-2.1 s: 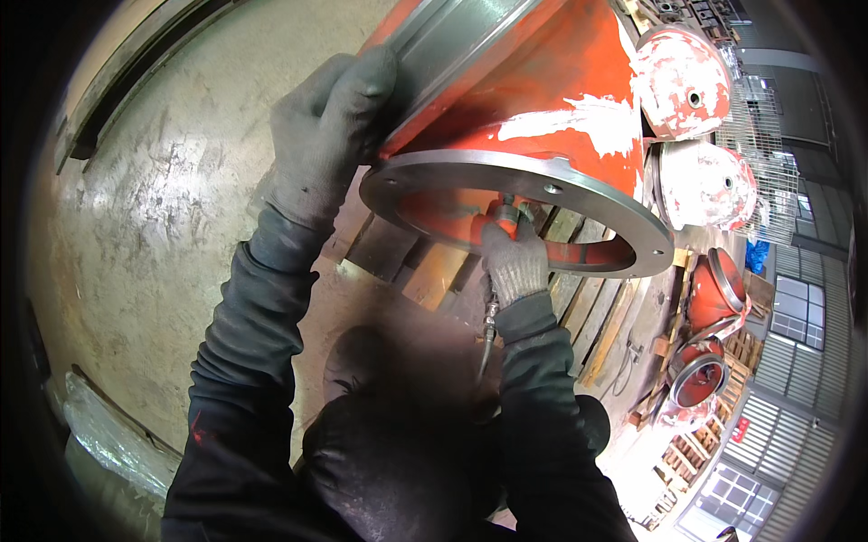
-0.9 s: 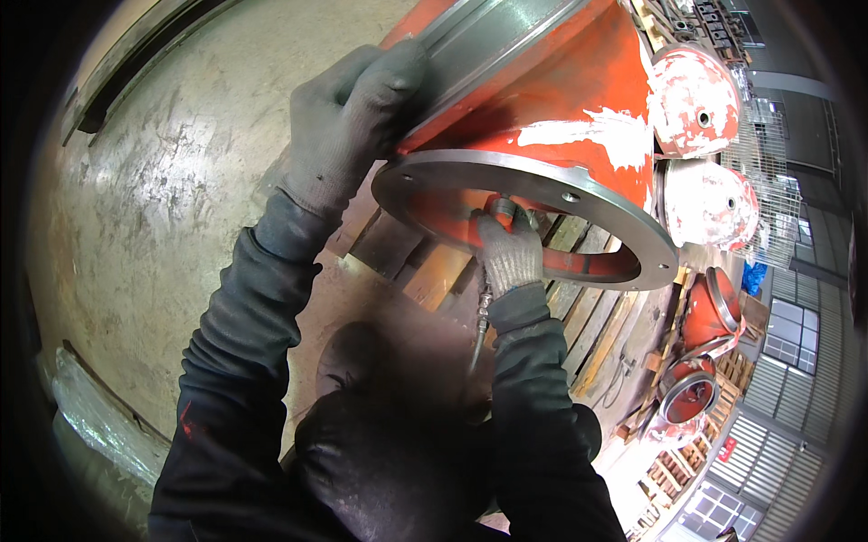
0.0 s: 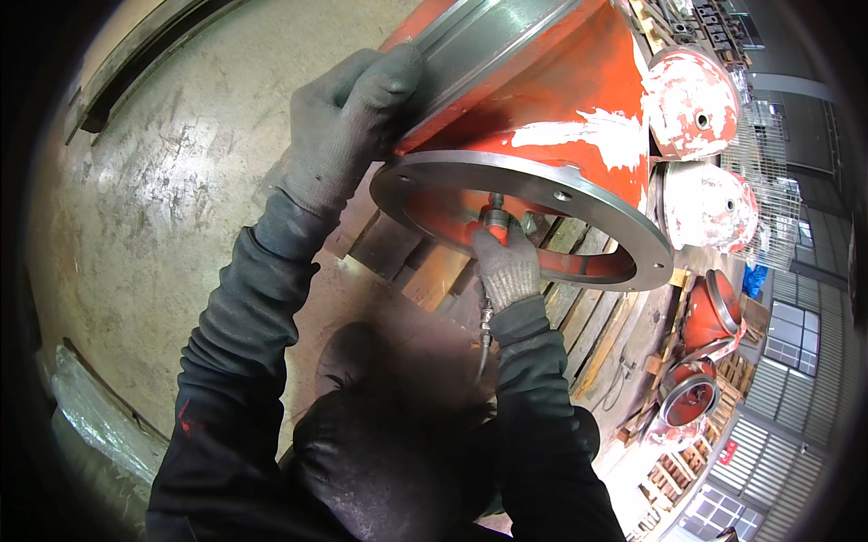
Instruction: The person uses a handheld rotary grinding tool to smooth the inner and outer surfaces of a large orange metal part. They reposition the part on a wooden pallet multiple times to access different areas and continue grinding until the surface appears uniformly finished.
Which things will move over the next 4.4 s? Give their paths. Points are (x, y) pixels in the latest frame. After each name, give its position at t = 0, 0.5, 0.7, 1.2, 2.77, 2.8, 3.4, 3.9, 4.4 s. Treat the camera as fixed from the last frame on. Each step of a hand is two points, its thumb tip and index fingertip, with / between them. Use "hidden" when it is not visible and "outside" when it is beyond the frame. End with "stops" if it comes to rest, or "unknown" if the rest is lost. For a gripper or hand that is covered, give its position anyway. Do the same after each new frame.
red and silver pneumatic rotary grinder: (495, 228) (500, 222) (515, 224) (502, 230) (500, 239) (504, 237) (501, 243) (493, 230) (499, 226)
right hand: (478, 229)/(490, 225) (483, 223)/(492, 218) (499, 225)/(503, 223) (485, 231)/(495, 227) (480, 244)/(495, 239) (482, 244)/(497, 240) (483, 246)/(498, 234) (474, 240)/(490, 225) (486, 234)/(495, 238)

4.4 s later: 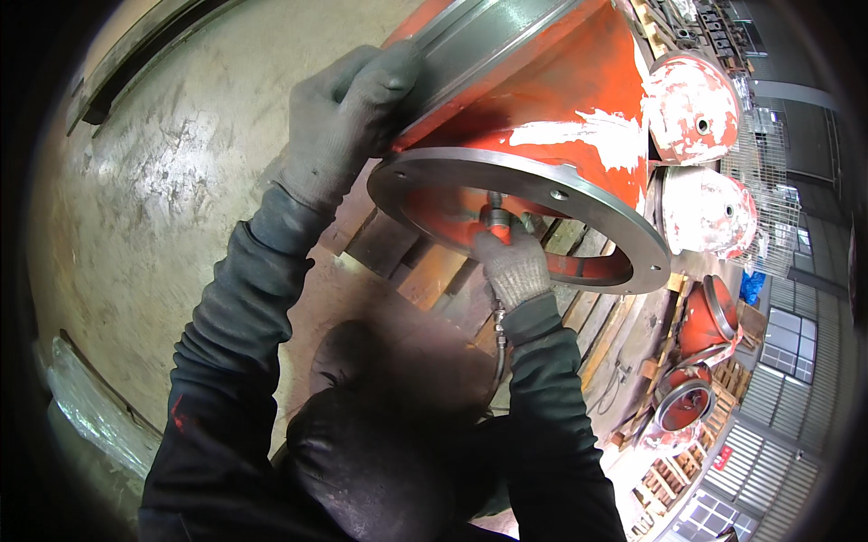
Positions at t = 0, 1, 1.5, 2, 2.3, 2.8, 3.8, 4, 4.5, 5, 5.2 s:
large orange flanged metal housing: (518, 129) (517, 129) (519, 128) (520, 127) (518, 122) (508, 108) (517, 131) (520, 133) (519, 133) (519, 131) (519, 126)
red and silver pneumatic rotary grinder: (496, 226) (488, 246) (480, 243) (488, 232) (471, 229) (470, 215) (494, 282) (499, 276) (502, 261) (486, 249) (486, 259)
left hand: (393, 61)/(405, 69) (399, 57)/(405, 74) (400, 56)/(409, 71) (396, 60)/(404, 78) (370, 55)/(380, 59) (350, 40)/(361, 75) (391, 58)/(393, 71) (395, 57)/(401, 76) (399, 60)/(407, 74) (397, 57)/(405, 71) (390, 57)/(397, 66)
right hand: (483, 234)/(493, 239) (475, 253)/(493, 234) (465, 252)/(485, 232) (473, 244)/(491, 225) (461, 233)/(474, 226) (455, 225)/(462, 211) (478, 294)/(498, 274) (485, 286)/(506, 265) (482, 271)/(502, 255) (471, 258)/(489, 236) (473, 277)/(486, 242)

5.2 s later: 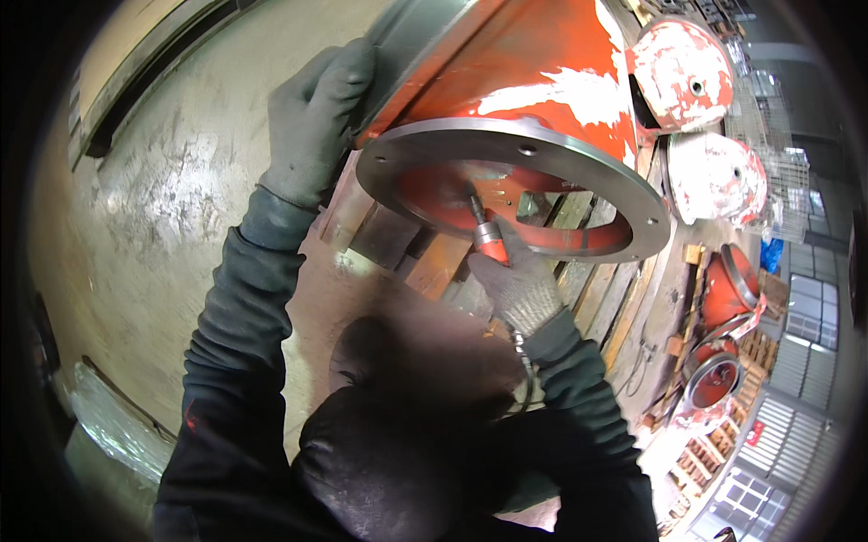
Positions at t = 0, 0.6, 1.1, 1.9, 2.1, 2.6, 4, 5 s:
large orange flanged metal housing: (505, 106) (503, 97) (562, 124) (581, 99) stops
red and silver pneumatic rotary grinder: (488, 241) (553, 330) (671, 352) (678, 368) (674, 362) (644, 351) (636, 350) (562, 431)
left hand: (357, 55)/(370, 63) (374, 37)/(375, 50) (583, 29)/(558, 5) (669, 138)/(681, 101) (645, 315)/(650, 272) (644, 374)/(626, 370) (644, 378)/(639, 365) (602, 374)/(596, 368)
right hand: (478, 261)/(487, 224) (537, 366)/(545, 314) (639, 373)/(650, 354) (637, 383)/(652, 366) (632, 381)/(648, 359) (601, 378)/(615, 337) (565, 383)/(582, 354) (534, 430)/(534, 435)

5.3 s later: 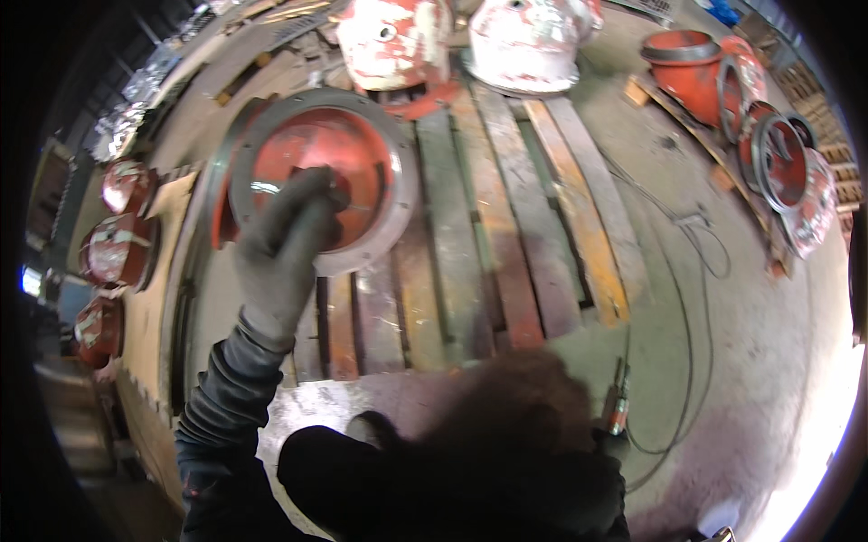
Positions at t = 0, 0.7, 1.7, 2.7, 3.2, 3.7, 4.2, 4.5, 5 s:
large orange flanged metal housing: (319, 169) (319, 169) (303, 185) (298, 200) (313, 194) (317, 206) (298, 204) stops
red and silver pneumatic rotary grinder: (618, 409) (590, 422) stops
left hand: (317, 213)/(318, 182) (215, 161)/(223, 173) (242, 170)/(253, 186) (258, 137)/(271, 154) (238, 158)/(244, 162) unknown
right hand: (598, 425)/(604, 430) (591, 421)/(603, 427) (245, 179)/(268, 172) (294, 184)/(306, 180) (241, 216)/(251, 206) (244, 213)/(265, 192) (262, 161)/(280, 192) (272, 180)/(294, 205) (272, 171)/(277, 192)

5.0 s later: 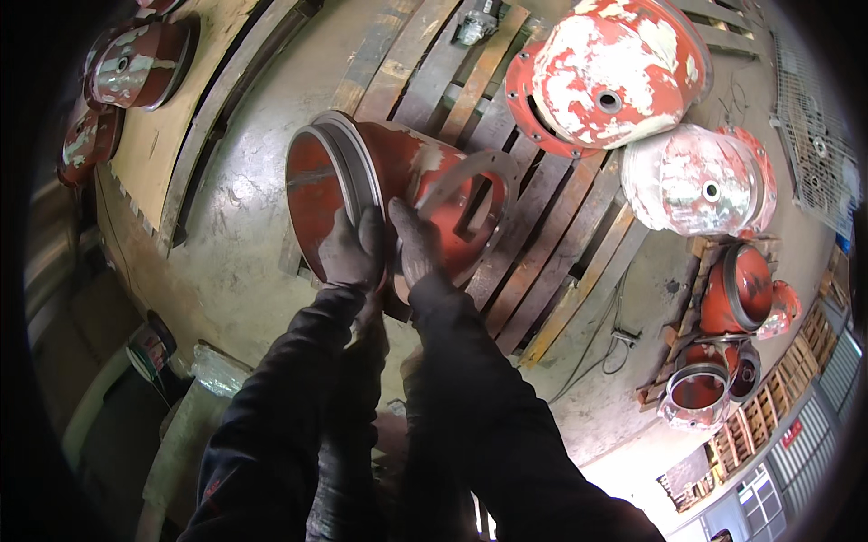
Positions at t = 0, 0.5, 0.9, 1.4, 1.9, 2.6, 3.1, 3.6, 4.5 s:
large orange flanged metal housing: (397, 203) (374, 181) (371, 179) (353, 193) (366, 200) (404, 233) (465, 233) (553, 241) (578, 295)
left hand: (373, 214)/(358, 214) (382, 222)/(370, 224) (381, 237)/(366, 234) (310, 238)/(280, 243) (313, 219)/(307, 220) (334, 257)/(320, 238) (382, 284)/(350, 242) (499, 318)/(469, 256) (545, 331)/(592, 284)
right hand: (396, 202)/(388, 207) (411, 218)/(403, 239) (406, 212)/(405, 223) (426, 212)/(419, 214) (437, 221)/(427, 219) (547, 231)/(518, 235) (573, 234)/(552, 227) (616, 242)/(598, 225) (616, 313)/(619, 310)

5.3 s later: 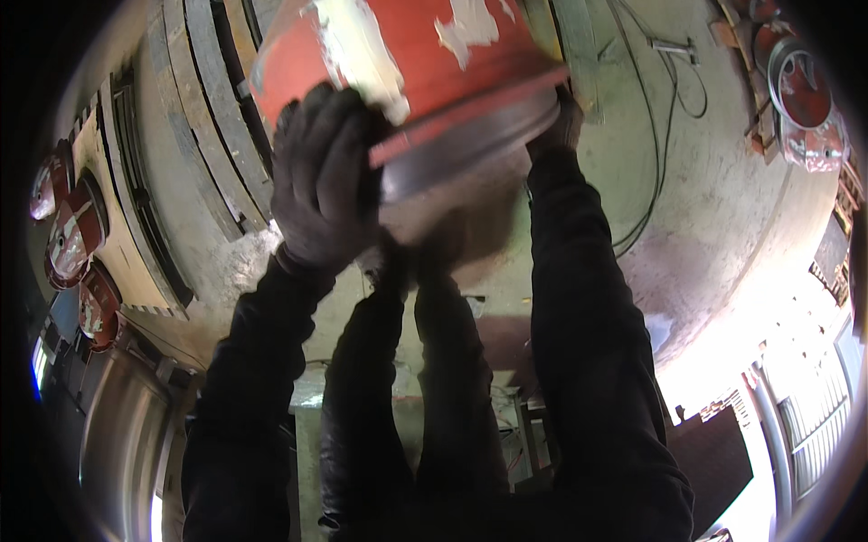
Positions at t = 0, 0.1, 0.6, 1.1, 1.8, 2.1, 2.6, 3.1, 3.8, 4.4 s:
large orange flanged metal housing: (407, 75) (413, 76) (434, 106) (429, 120) (385, 28) (393, 43) (396, 30) (400, 37) stops
red and silver pneumatic rotary grinder: (536, 221) (536, 221) (536, 221) (541, 209) (541, 209) (540, 209) (504, 185) (488, 166) (441, 149) (440, 176)
left hand: (368, 149)/(363, 112) (371, 145)/(364, 105) (347, 157)/(335, 102) (331, 163)/(336, 140) (411, 86)/(420, 56) (423, 110)/(423, 71) (423, 86)/(424, 61) (426, 136)/(433, 102) (494, 137)/(516, 132) (495, 174)/(505, 170)
right hand: (541, 78)/(540, 66) (529, 95)/(542, 78) (543, 217)/(570, 222) (536, 217)/(552, 210) (536, 211)/(549, 210) (531, 215)/(547, 209) (502, 196)/(501, 198) (497, 171)/(498, 167) (487, 154)/(488, 144) (489, 196)/(489, 192)

